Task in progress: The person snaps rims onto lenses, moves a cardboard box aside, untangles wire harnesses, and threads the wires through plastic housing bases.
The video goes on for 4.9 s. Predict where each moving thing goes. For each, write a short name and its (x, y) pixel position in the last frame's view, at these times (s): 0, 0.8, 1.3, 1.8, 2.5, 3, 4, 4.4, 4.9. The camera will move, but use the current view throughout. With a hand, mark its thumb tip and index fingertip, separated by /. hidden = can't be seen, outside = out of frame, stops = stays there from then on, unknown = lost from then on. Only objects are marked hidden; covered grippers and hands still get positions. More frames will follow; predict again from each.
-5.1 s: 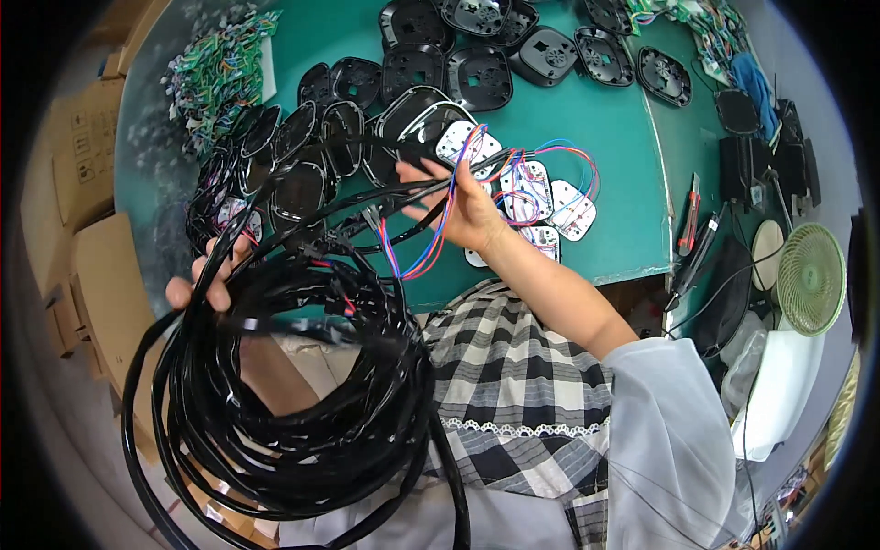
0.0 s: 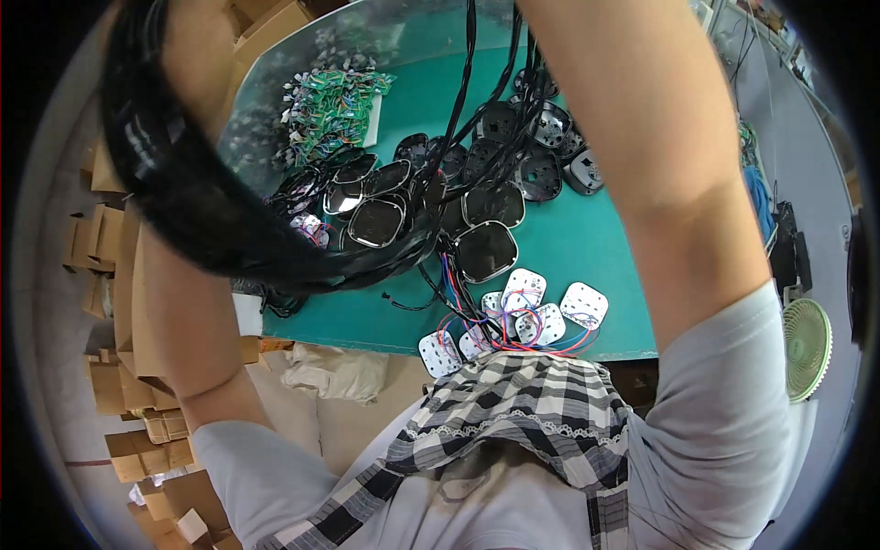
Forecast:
bundle of black wire harnesses: (275, 247) (660, 124) (720, 168) (751, 240) (626, 213) (540, 194) (562, 224) (584, 202) (597, 214)

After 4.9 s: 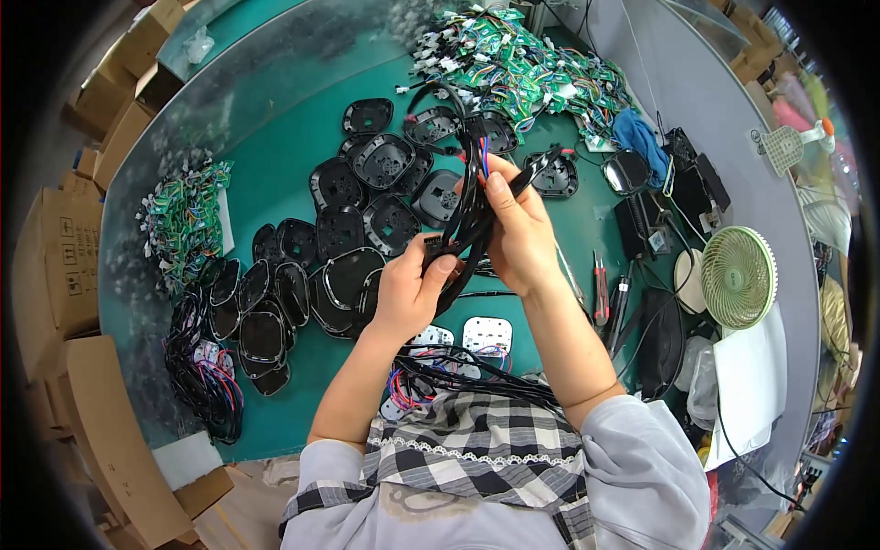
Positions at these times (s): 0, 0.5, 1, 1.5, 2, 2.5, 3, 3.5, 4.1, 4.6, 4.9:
bundle of black wire harnesses: (457, 254) (451, 275) (452, 279) (465, 283) (500, 269) (467, 236) (451, 236) (426, 267) (450, 253) (456, 258) (445, 258)
left hand: (454, 259)/(449, 248) (448, 264)/(456, 261) (393, 195)/(424, 198) (482, 221)/(458, 165) (500, 238)/(496, 236) (484, 240)/(476, 223) (473, 224)/(466, 214) (444, 234)/(440, 235) (469, 221)/(463, 222) (488, 243)/(485, 242) (472, 239)/(472, 237)
right hand: (495, 172)/(474, 153) (512, 176)/(469, 171) (475, 206)/(483, 167) (466, 190)/(475, 153) (550, 156)/(561, 141) (534, 178)/(537, 144) (530, 189)/(528, 177) (501, 201)/(503, 192) (569, 188)/(578, 178) (567, 196)/(586, 185) (563, 191)/(580, 180)

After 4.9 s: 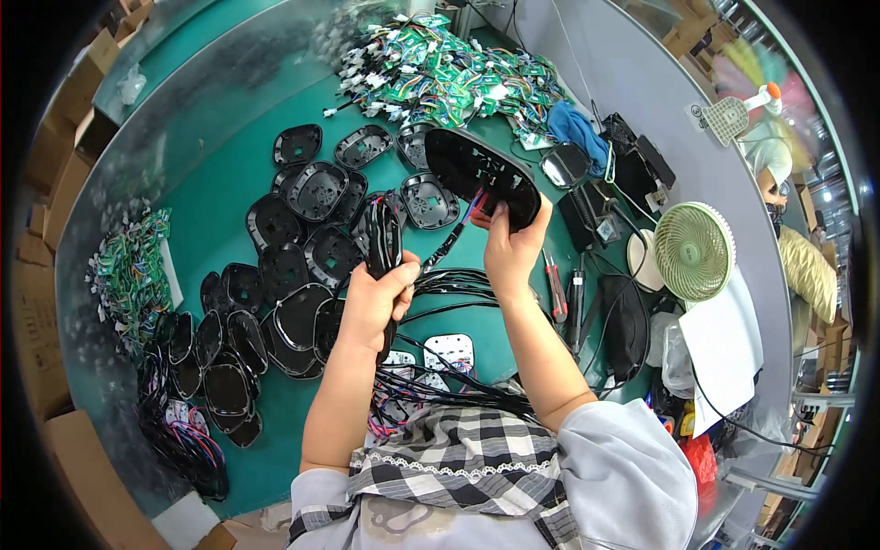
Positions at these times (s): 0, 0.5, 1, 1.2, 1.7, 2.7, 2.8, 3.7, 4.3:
bundle of black wire harnesses: (389, 289) (376, 277) (378, 287) (362, 301) (374, 335) (374, 336) (377, 336) (393, 350) (364, 345)
black plastic housing base: (481, 176) (456, 193) (438, 204) (418, 206) (448, 225) (451, 218) (450, 217) (426, 304) (446, 301)
left hand: (414, 266)/(414, 263) (394, 245)/(396, 244) (395, 257)/(398, 252) (379, 251)/(379, 255) (389, 280)/(386, 276) (374, 273)/(371, 266) (380, 274)/(377, 268) (410, 311)/(412, 298) (320, 257)/(317, 230)
right hand: (501, 202)/(518, 189) (482, 211)/(491, 193) (462, 225)/(475, 210) (441, 232)/(456, 210) (454, 259)/(457, 236) (456, 259)/(449, 238) (455, 257)/(446, 240) (447, 286)/(422, 274) (484, 255)/(480, 252)

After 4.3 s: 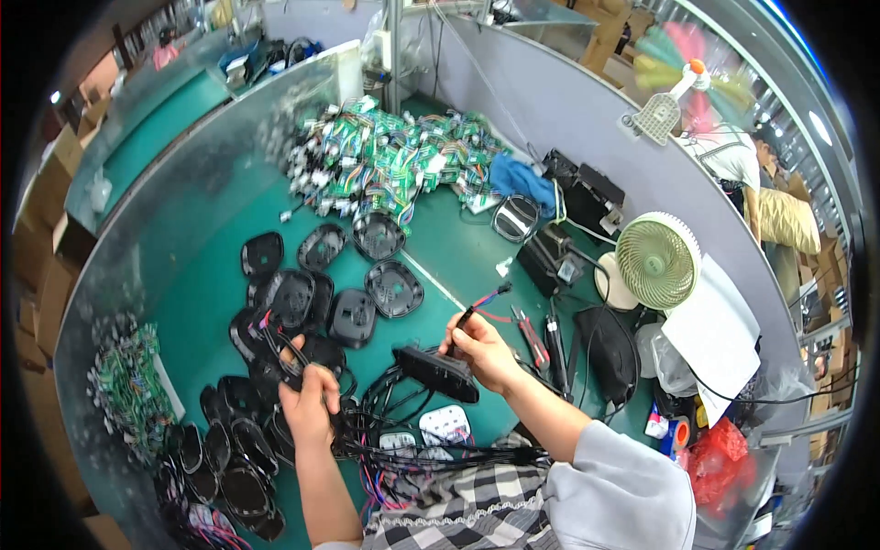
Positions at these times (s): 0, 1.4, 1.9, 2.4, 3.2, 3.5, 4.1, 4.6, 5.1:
bundle of black wire harnesses: (364, 433) (384, 438) (396, 370) (352, 400) (376, 390) (390, 369) (378, 381) stops
black plastic housing base: (436, 373) (423, 354) (423, 357) (408, 395) stops
black plastic housing base: (395, 289) (395, 289) (395, 289) (395, 289) (407, 291) (393, 284) (375, 294) (390, 314) (475, 321)
left hand: (308, 364)/(300, 339) (255, 399)/(256, 382) (280, 377)/(278, 364) (292, 369)/(288, 355) (367, 322)/(368, 328) (384, 319)/(379, 328) (372, 313)/(374, 319) (362, 314)/(367, 318) (234, 324)/(244, 325)
right hand: (454, 330)/(451, 328) (575, 266)/(555, 280) (699, 264)/(666, 296) (672, 343)/(690, 366) (422, 293)/(433, 287) (418, 283)/(421, 278) (407, 312)/(394, 292) (412, 279)/(400, 284) (470, 296)/(470, 306)

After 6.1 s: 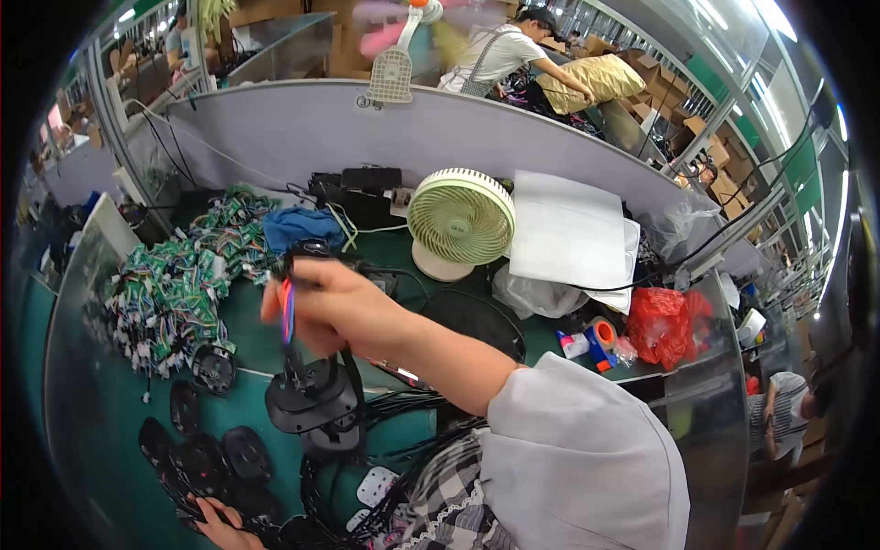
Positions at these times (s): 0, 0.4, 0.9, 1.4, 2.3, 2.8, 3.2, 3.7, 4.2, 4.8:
bundle of black wire harnesses: (323, 488) (307, 478) (295, 496) (287, 504) (288, 532) (266, 516) (268, 518) (266, 517) (269, 508) (270, 510)
black plastic housing base: (311, 393) (281, 366) (255, 380) (250, 376) (248, 399) (237, 433) (236, 438) (233, 436) (230, 441) hidden
black plastic housing base: (213, 368) (213, 368) (213, 368) (213, 368) (212, 379) (200, 419) (193, 419) (194, 414) (193, 417) (201, 433)
left hand: (197, 498)/(190, 489) (197, 506)/(191, 496) (206, 487)/(203, 483) (209, 492)/(205, 485) (215, 502)/(214, 495) (216, 470)/(223, 469) (219, 467)/(227, 474) (209, 469)/(217, 475) (224, 464)/(230, 471) (211, 457)/(215, 456)
right hand: (278, 289)/(276, 310) (265, 294)/(257, 306) (248, 332)/(250, 337) (232, 350)/(234, 341) (228, 354)/(235, 349) (215, 395)/(220, 387) (211, 391)/(216, 387) (211, 390)/(216, 382) (214, 393)/(219, 389) (236, 421)/(226, 413)

